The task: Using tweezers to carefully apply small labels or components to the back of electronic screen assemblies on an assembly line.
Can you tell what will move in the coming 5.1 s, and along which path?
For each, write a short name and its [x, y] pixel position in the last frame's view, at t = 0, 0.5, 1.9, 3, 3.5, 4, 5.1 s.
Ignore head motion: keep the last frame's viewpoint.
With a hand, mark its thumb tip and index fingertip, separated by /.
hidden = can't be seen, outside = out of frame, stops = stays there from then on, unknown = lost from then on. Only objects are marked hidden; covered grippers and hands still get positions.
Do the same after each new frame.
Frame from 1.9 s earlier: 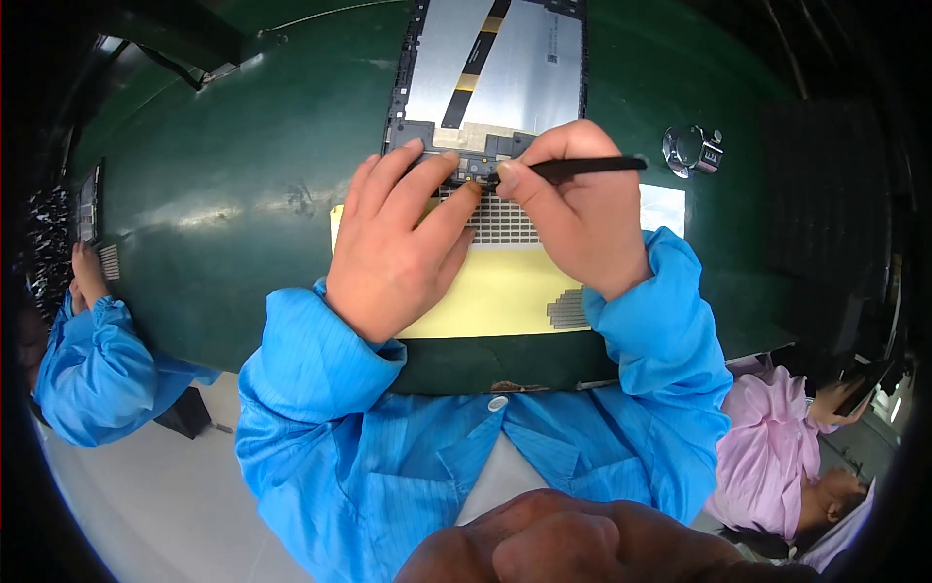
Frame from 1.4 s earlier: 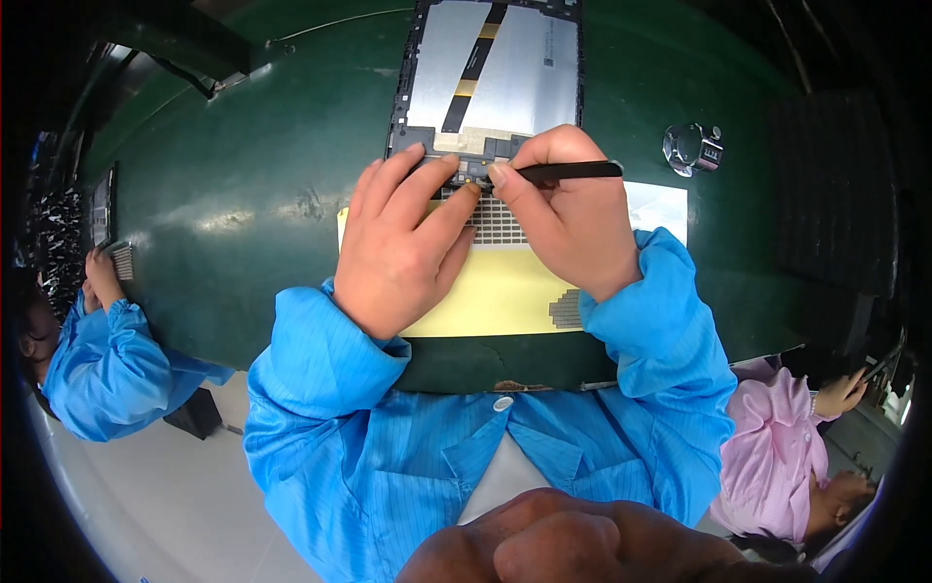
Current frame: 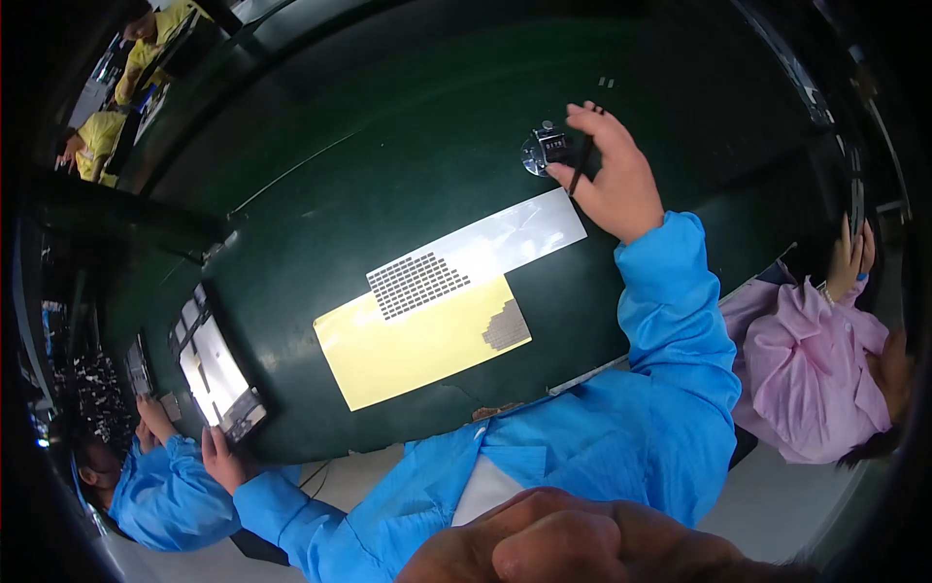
black tweezers: [584, 154] [547, 154] [756, 182] hidden [496, 176] [500, 191] [512, 242]
tablet screen assembly: [216, 364] [194, 368] [240, 390] hidden hidden hidden hidden
tablet screen assembly: hidden hidden [720, 44] [750, 37] [358, 160] [362, 178] [365, 184]
tall stack of black screen assemblies: hidden hidden [723, 114] [646, 113] stops
left hand: [213, 430]/[207, 424] [231, 396]/[222, 388] [641, 106]/[649, 116] [752, 129]/[676, 46] [319, 238]/[306, 200] [324, 237]/[298, 222] [453, 339]/[452, 298]
right hand: [556, 166]/[566, 124] [540, 168]/[539, 150] [747, 162]/[743, 156] [846, 135]/[834, 110] [432, 184]/[460, 142] [449, 192]/[460, 150] [484, 269]/[488, 255]

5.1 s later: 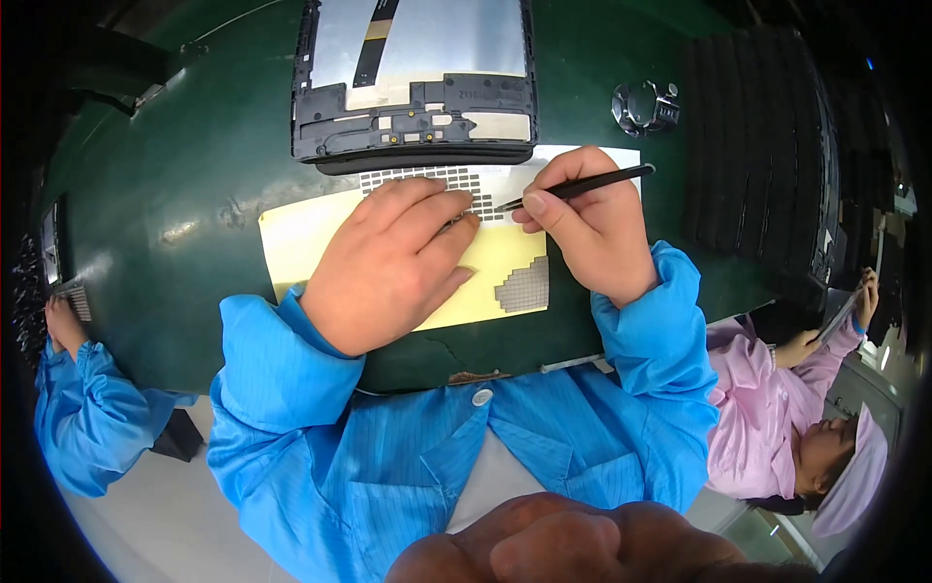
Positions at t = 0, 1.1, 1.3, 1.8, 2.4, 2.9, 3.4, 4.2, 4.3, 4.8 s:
black tweezers: [577, 187] [517, 116] [524, 122] [576, 184] [616, 242] [599, 224] [533, 50] [490, 78] [493, 71] [475, 66]
left hand: [452, 272]/[471, 223] [382, 195]/[393, 152] [385, 195]/[401, 152] [427, 233]/[443, 200] [436, 263]/[458, 233] [453, 300]/[486, 257] [420, 251]/[429, 218] [362, 188]/[349, 161] [375, 191]/[365, 160] [378, 177]/[375, 173]
right hand: [528, 203]/[537, 187] [439, 132]/[454, 118] [444, 137]/[458, 122] [536, 199]/[547, 186] [568, 246]/[574, 237] [555, 241]/[561, 231] [454, 86]/[470, 70] [418, 105]/[433, 90] [423, 95]/[441, 83] [412, 88]/[432, 74]

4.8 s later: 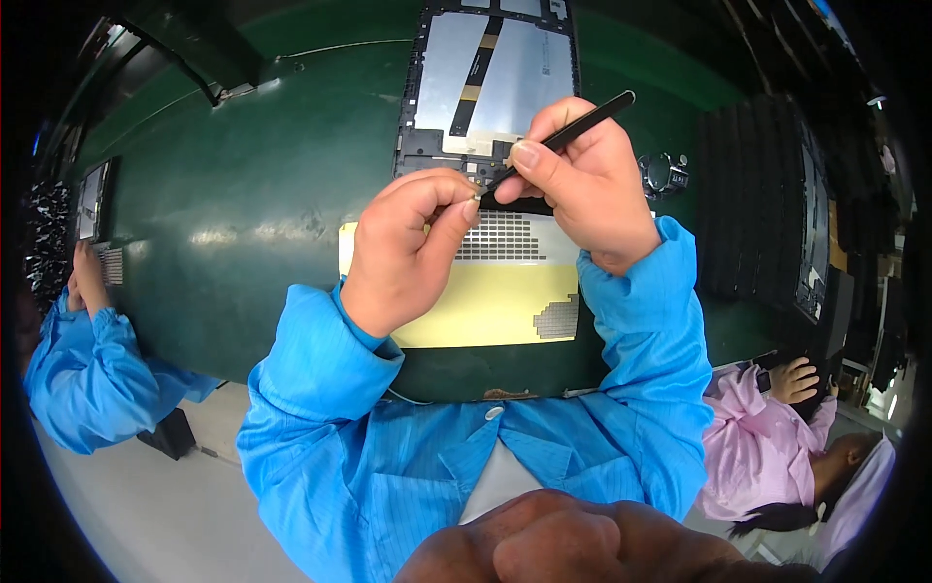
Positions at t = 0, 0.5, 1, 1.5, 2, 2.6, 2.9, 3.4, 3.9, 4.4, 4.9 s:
black tweezers: [558, 140] [548, 136] [547, 152] [568, 197] [545, 226] [546, 229] [598, 153] [590, 162] [590, 169] [485, 242] [447, 259]
left hand: [471, 208]/[470, 204] [437, 202]/[441, 201] [433, 199]/[443, 201] [454, 214]/[460, 213] [456, 218]/[464, 221] [461, 223]/[468, 226] [446, 220]/[446, 205] [428, 204]/[420, 174] [309, 151]/[325, 133] [296, 152]/[298, 133] [290, 166]/[303, 147]
right hand: [516, 148]/[527, 141] [499, 151]/[512, 143] [496, 172]/[510, 158] [515, 210]/[533, 181] [491, 236]/[504, 215] [495, 239]/[504, 218] [552, 157]/[566, 150] [536, 175]/[550, 169] [541, 179]/[551, 171] [429, 245]/[423, 223] [394, 247]/[402, 229]

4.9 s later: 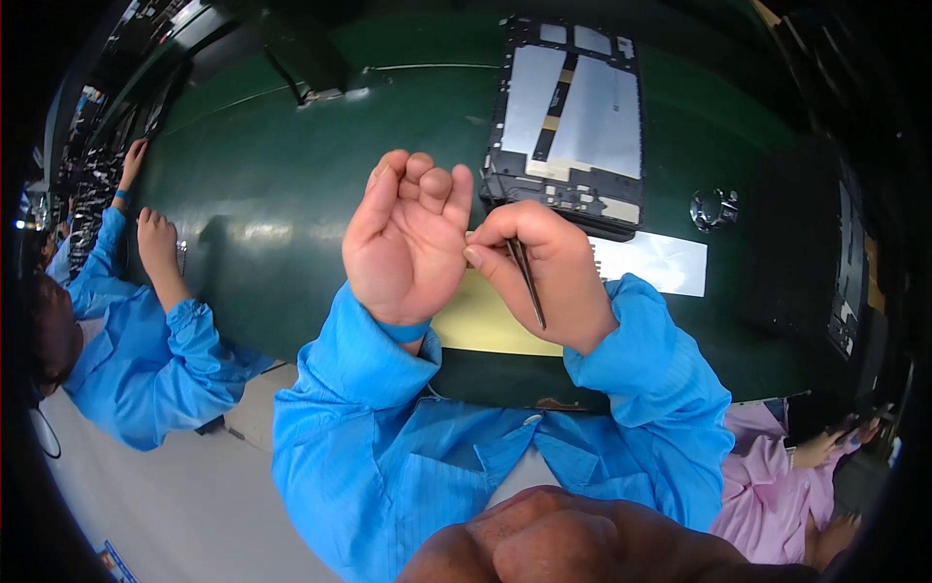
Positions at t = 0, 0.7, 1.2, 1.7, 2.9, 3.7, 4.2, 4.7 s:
black tweezers: [524, 274] [723, 59] [711, 126] [659, 176] [684, 240] [654, 264] [658, 264] [630, 205]
tablet screen assembly: [569, 115] [569, 115] [569, 115] [572, 114] [269, 208] hidden hidden hidden
left hand: [386, 174]/[403, 159] [434, 168]/[438, 166] [472, 170]/[476, 154] [508, 166]/[508, 143] [261, 254]/[276, 242] [559, 305]/[575, 274] [554, 301]/[570, 271] [527, 254]/[543, 222]
right hand: [477, 258]/[487, 244] [708, 39]/[719, 43] [682, 101]/[689, 100] [631, 162]/[649, 149] [656, 234]/[630, 208] [618, 273]/[630, 264] [622, 270]/[633, 262] [586, 209]/[597, 203]

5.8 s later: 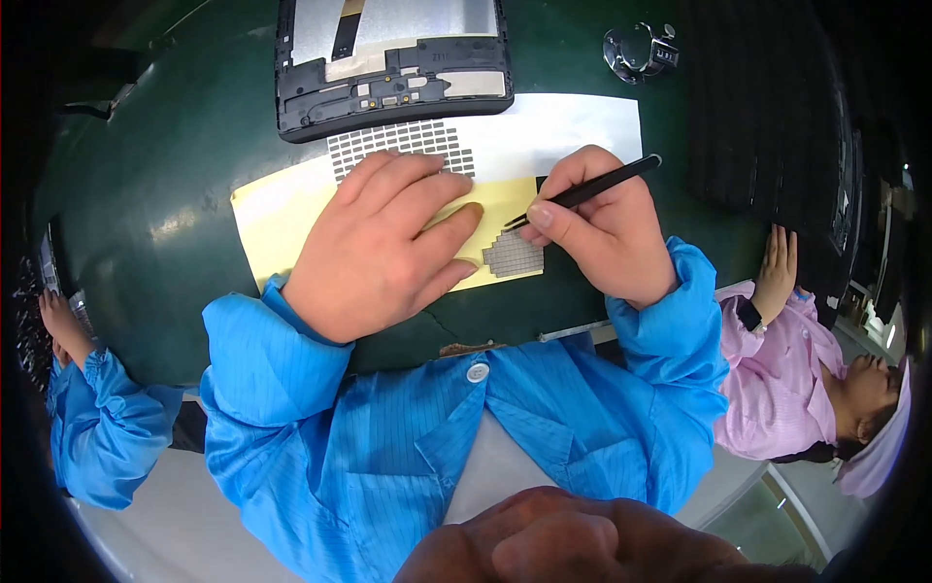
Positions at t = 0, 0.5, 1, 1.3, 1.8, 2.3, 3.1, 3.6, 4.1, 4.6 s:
black tweezers: [582, 191] [574, 75] [458, 61] [609, 66] [571, 193] [508, 32] [581, 38] [539, 50] [477, 100] [700, 164]
tablet screen assembly: [393, 17] [393, 17] [393, 17] [393, 17] [393, 17] [393, 17] [393, 17] outside [154, 245] [105, 260]
left hand: [451, 269]/[471, 213] [422, 235]/[428, 192] [363, 177]/[350, 122] [376, 153]/[370, 84] [434, 254]/[450, 195] [427, 246]/[437, 197] [392, 174]/[397, 102] [266, 66]/[260, 52] [163, 352]/[143, 319] [116, 303]/[116, 310]
right hand: [537, 216]/[545, 201] [489, 96]/[506, 83] [391, 99]/[408, 80] [519, 107]/[533, 90] [523, 219]/[533, 208] [446, 58]/[466, 46] [503, 38]/[514, 24] [496, 23]/[505, 18] [441, 99]/[439, 86] [742, 273]/[776, 290]

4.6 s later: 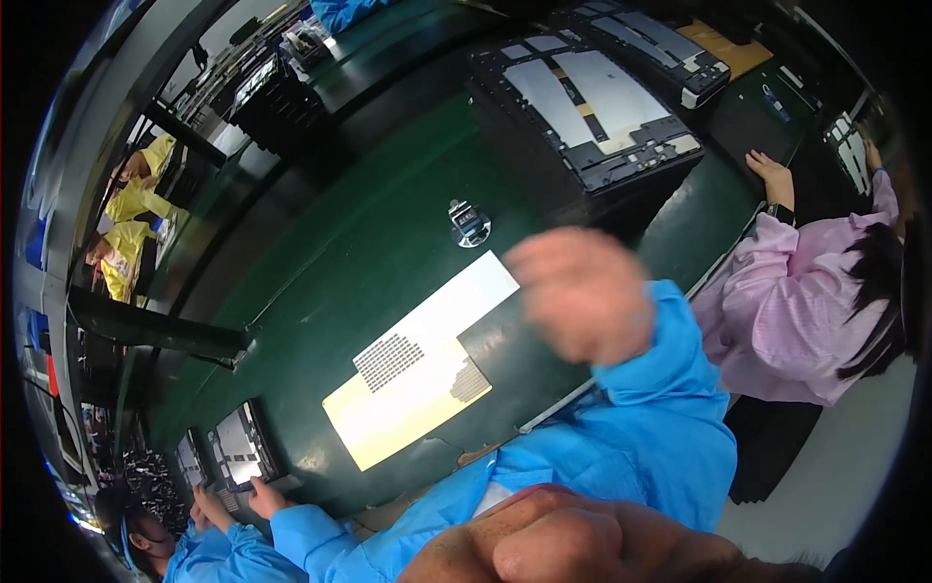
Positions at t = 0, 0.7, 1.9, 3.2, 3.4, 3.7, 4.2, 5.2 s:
black tweezers: [523, 254] [714, 164] [437, 264] [485, 282] [465, 297] [464, 296] [468, 298] [395, 268]
tablet screen assembly: [587, 105] [582, 97] [343, 256] [348, 263] stops
left hand: [250, 472]/[250, 480] [563, 161]/[550, 150] [334, 306]/[324, 291] [448, 384]/[433, 350] [453, 387]/[437, 353] [452, 388]/[437, 354] [453, 387]/[438, 355] [395, 353]/[370, 320]
right hand: [544, 296]/[544, 283] [688, 137]/[699, 137] [416, 288]/[414, 255] [470, 310]/[466, 305] [452, 322]/[454, 311] [447, 320]/[451, 308] [450, 320]/[454, 310] [377, 294]/[381, 284]

